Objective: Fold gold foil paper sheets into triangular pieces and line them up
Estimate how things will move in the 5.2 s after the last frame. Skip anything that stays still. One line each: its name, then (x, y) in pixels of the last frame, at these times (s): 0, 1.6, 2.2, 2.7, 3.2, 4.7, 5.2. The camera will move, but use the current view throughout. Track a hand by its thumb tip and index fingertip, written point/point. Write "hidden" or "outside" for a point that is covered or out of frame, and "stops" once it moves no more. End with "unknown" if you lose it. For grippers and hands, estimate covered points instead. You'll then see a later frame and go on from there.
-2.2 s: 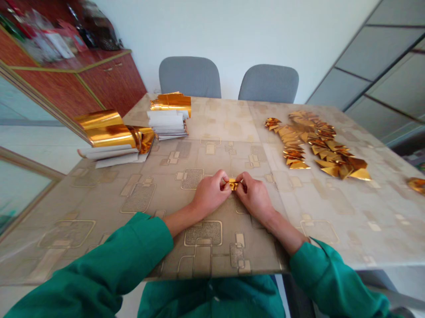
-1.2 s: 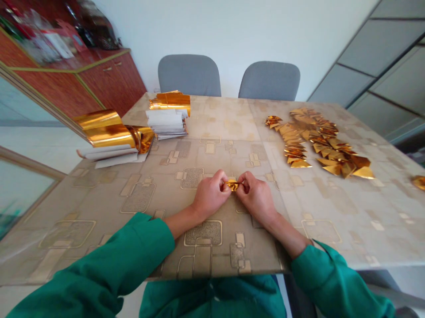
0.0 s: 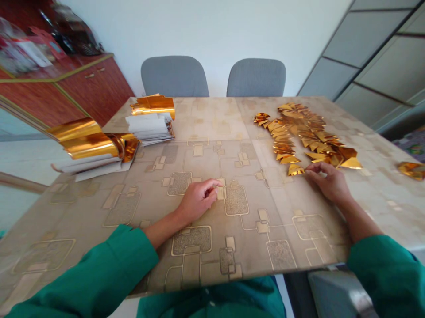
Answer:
white-backed gold foil sheet: (154, 104) (154, 104) (158, 104) (162, 104) (204, 189) (220, 195) (221, 195)
left hand: (215, 192)/(222, 189) (213, 183)/(221, 184) (160, 111)/(153, 119) (154, 105)/(150, 104) (203, 164)/(203, 169) (196, 205)/(206, 204) (221, 235)/(224, 205)
right hand: (305, 169)/(308, 172) (276, 167)/(283, 173) (230, 185)/(235, 189) (229, 184)/(235, 189) (230, 184)/(224, 162) (224, 189)/(225, 193) (223, 188)/(225, 190)

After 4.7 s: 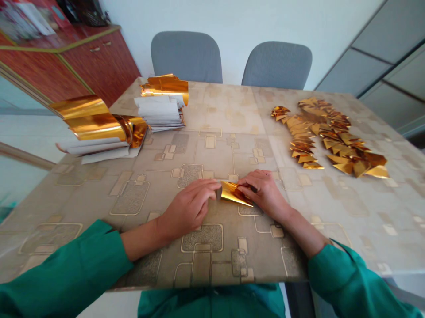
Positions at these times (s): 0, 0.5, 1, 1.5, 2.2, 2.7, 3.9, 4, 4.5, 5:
left hand: (209, 201)/(220, 202) (233, 234)/(237, 203) (232, 238)/(238, 202) (232, 237)/(237, 202) (230, 237)/(237, 203) (213, 230)/(224, 206) (227, 196)/(224, 198) (228, 198)/(225, 200) (226, 193)/(227, 191) (227, 194)/(227, 193)
right hand: (238, 187)/(238, 190) (236, 185)/(238, 188) (237, 182)/(241, 186) (238, 181)/(241, 184) (241, 194)/(241, 195) (242, 194)/(241, 193) (241, 202)/(239, 200) (241, 200)/(242, 201) (241, 189)/(241, 192) (239, 188)/(242, 189)

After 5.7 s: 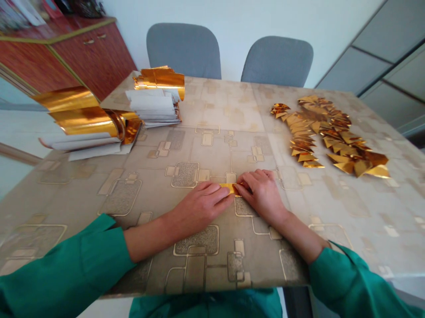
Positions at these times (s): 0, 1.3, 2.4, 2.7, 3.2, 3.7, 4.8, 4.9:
left hand: (226, 204)/(234, 196) (213, 214)/(221, 200) (205, 208)/(216, 198) (217, 199)/(221, 185) (222, 195)/(225, 183) (222, 194)/(221, 191) (219, 193)/(212, 193) (219, 193)/(212, 193)
right hand: (237, 183)/(240, 187) (245, 191)/(240, 191) (238, 192)/(237, 192) (240, 192)/(235, 184) (238, 191)/(235, 187) (241, 189)/(244, 198) stops

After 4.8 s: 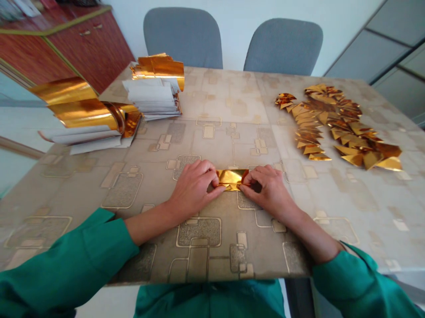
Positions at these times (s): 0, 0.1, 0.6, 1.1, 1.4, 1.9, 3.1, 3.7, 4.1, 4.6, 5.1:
left hand: (221, 186)/(214, 186) (221, 186)/(214, 187) (221, 186)/(214, 187) (230, 191)/(232, 189) (229, 196)/(229, 192) (219, 199)/(228, 192) (226, 187)/(218, 189) (227, 185)/(227, 175) (226, 187)/(228, 180) (225, 188)/(227, 181) (230, 200)/(228, 183)
right hand: (242, 185)/(246, 188) (242, 184)/(246, 188) (242, 181)/(245, 187) (242, 181)/(246, 182) (240, 183)/(238, 185) (242, 184)/(240, 184) (245, 177)/(241, 168) (244, 178)/(247, 185) (242, 182)/(238, 182) (237, 182)/(236, 184) (245, 184)/(240, 187)

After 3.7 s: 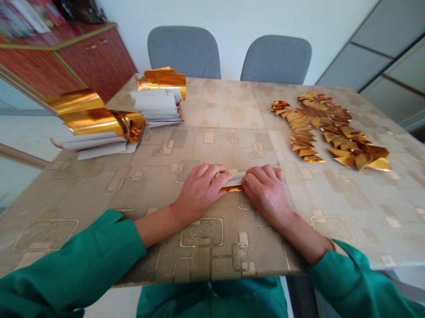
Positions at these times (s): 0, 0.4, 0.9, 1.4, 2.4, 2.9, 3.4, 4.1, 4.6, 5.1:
white-backed gold foil sheet: (232, 182) (232, 183) (230, 185) (232, 183) (234, 194) (233, 193) (233, 193) (230, 193) (228, 185) (225, 187)
left hand: (228, 187)/(228, 177) (227, 189)/(228, 182) (225, 190)/(228, 183) (231, 201)/(228, 185) (220, 197)/(221, 198) (223, 202)/(228, 197) (218, 201)/(227, 197) (223, 205)/(221, 205) (228, 204)/(225, 204) (217, 183)/(211, 178)
right hand: (244, 179)/(247, 187) (242, 183)/(238, 184) (237, 183)/(236, 186) (245, 185)/(240, 188) (247, 198)/(237, 198) (245, 200)/(234, 194) (264, 197)/(253, 195) (231, 217)/(235, 204) (235, 213)/(235, 205) (233, 201)/(228, 194)

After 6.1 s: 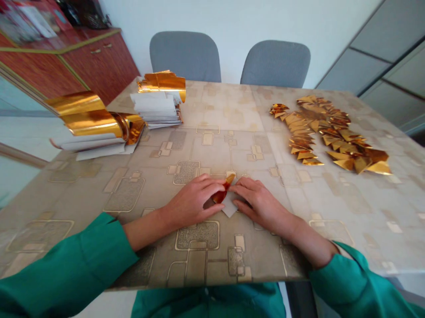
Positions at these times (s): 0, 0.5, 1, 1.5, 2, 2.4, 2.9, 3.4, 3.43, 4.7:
white-backed gold foil sheet: (227, 195) (230, 194) (232, 200) (224, 199) (225, 198) (227, 198) (229, 193) (230, 192) (231, 192) (233, 186)
left hand: (224, 205)/(227, 191) (217, 208)/(225, 194) (218, 209)/(224, 206) (223, 207)/(222, 191) (217, 204)/(221, 181) (219, 207)/(222, 208) (222, 204)/(226, 206) (227, 207)/(230, 209) (225, 208)/(230, 210) (228, 195)/(229, 199)
right hand: (235, 201)/(226, 195) (242, 189)/(231, 182) (240, 186)/(233, 181) (226, 204)/(228, 197) (223, 211)/(227, 193) (227, 212)/(228, 194) (236, 202)/(234, 200) (239, 199)/(235, 197) (239, 199)/(235, 197) (235, 210)/(240, 205)

